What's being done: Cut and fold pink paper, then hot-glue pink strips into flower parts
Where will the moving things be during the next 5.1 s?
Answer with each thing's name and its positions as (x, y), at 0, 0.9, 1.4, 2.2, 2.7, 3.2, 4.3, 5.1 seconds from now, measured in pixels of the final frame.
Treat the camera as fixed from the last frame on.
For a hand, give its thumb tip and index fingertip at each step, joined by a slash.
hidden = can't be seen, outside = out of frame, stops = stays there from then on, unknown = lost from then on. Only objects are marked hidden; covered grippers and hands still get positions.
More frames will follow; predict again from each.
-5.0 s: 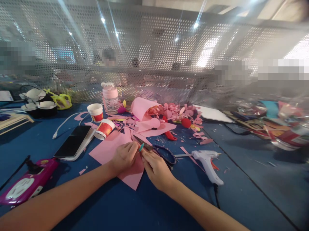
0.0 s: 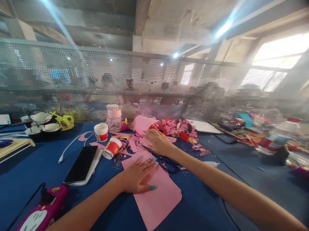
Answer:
curled pink paper with slits: (144, 124) (156, 117) (160, 126) stops
right hand: (148, 144)/(141, 135) (149, 126)/(149, 123) (139, 134)/(137, 131) (140, 114)/(138, 114) unknown

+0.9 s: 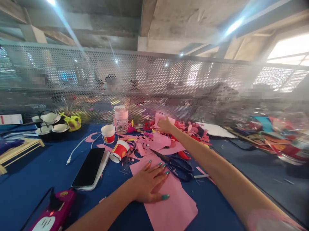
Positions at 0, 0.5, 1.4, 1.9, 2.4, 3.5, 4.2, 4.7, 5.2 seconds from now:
curled pink paper with slits: (164, 120) (169, 129) stops
right hand: (157, 129)/(156, 125) (146, 137)/(144, 133) (148, 116)/(146, 116) unknown

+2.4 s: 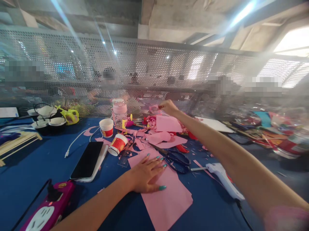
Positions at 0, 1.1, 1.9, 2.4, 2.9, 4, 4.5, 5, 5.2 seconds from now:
thin wooden stick: hidden hidden hidden hidden hidden hidden (160, 149) (155, 160) (146, 161)

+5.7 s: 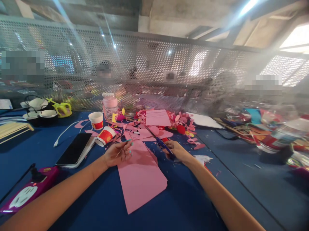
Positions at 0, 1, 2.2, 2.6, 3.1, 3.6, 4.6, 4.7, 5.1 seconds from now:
blue-handled scissors: (161, 143) hidden hidden (157, 150) stops
thin wooden stick: (122, 151) (126, 146) (123, 154) (121, 153) (122, 150) (123, 150) (136, 148) stops
left hand: (128, 143)/(130, 141) (127, 143)/(124, 144) (130, 146)/(122, 151) (129, 141)/(134, 147) (128, 143)/(137, 142) (129, 146)/(136, 144) (127, 146)/(137, 142) (127, 146)/(138, 142) (128, 148)/(139, 145)

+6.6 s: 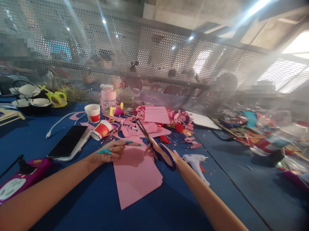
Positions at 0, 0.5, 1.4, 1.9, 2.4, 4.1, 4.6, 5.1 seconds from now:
blue-handled scissors: (154, 145) (153, 144) (151, 144) (150, 141) (152, 139) (156, 146) stops
thin wooden stick: (134, 144) (133, 144) (127, 145) (130, 172) hidden (135, 136) (138, 136) (138, 139)
left hand: (125, 142)/(137, 142) (126, 139)/(137, 141) (128, 130)/(133, 140) (147, 158)/(145, 158) (142, 145)/(140, 151) (129, 133)/(132, 138) (131, 137)/(134, 143) (130, 139)/(133, 146)
right hand: (152, 142)/(146, 153) (147, 143)/(148, 152) (150, 147)/(151, 148) (148, 145)/(153, 143) (152, 143)/(158, 141) (157, 147)/(149, 151) (157, 147)/(149, 145) (156, 145)/(148, 146)

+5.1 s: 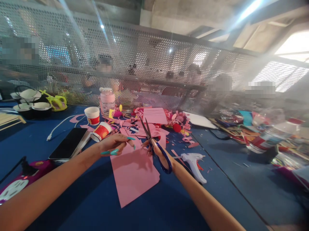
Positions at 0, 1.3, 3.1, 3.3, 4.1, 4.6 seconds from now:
blue-handled scissors: (154, 145) (152, 148) (154, 131) (156, 133) (144, 128) (143, 135)
thin wooden stick: (137, 139) (140, 139) hidden hidden (122, 147) (127, 137)
left hand: (129, 139)/(132, 146) (133, 141)/(138, 143) (135, 123)/(134, 123) (132, 127)/(132, 128) (127, 134)/(131, 132) (126, 130)/(128, 129)
right hand: (153, 144)/(146, 145) (144, 144)/(146, 150) (146, 125)/(154, 135) (145, 132)/(157, 136) (141, 131)/(147, 127) (142, 146)/(145, 147)

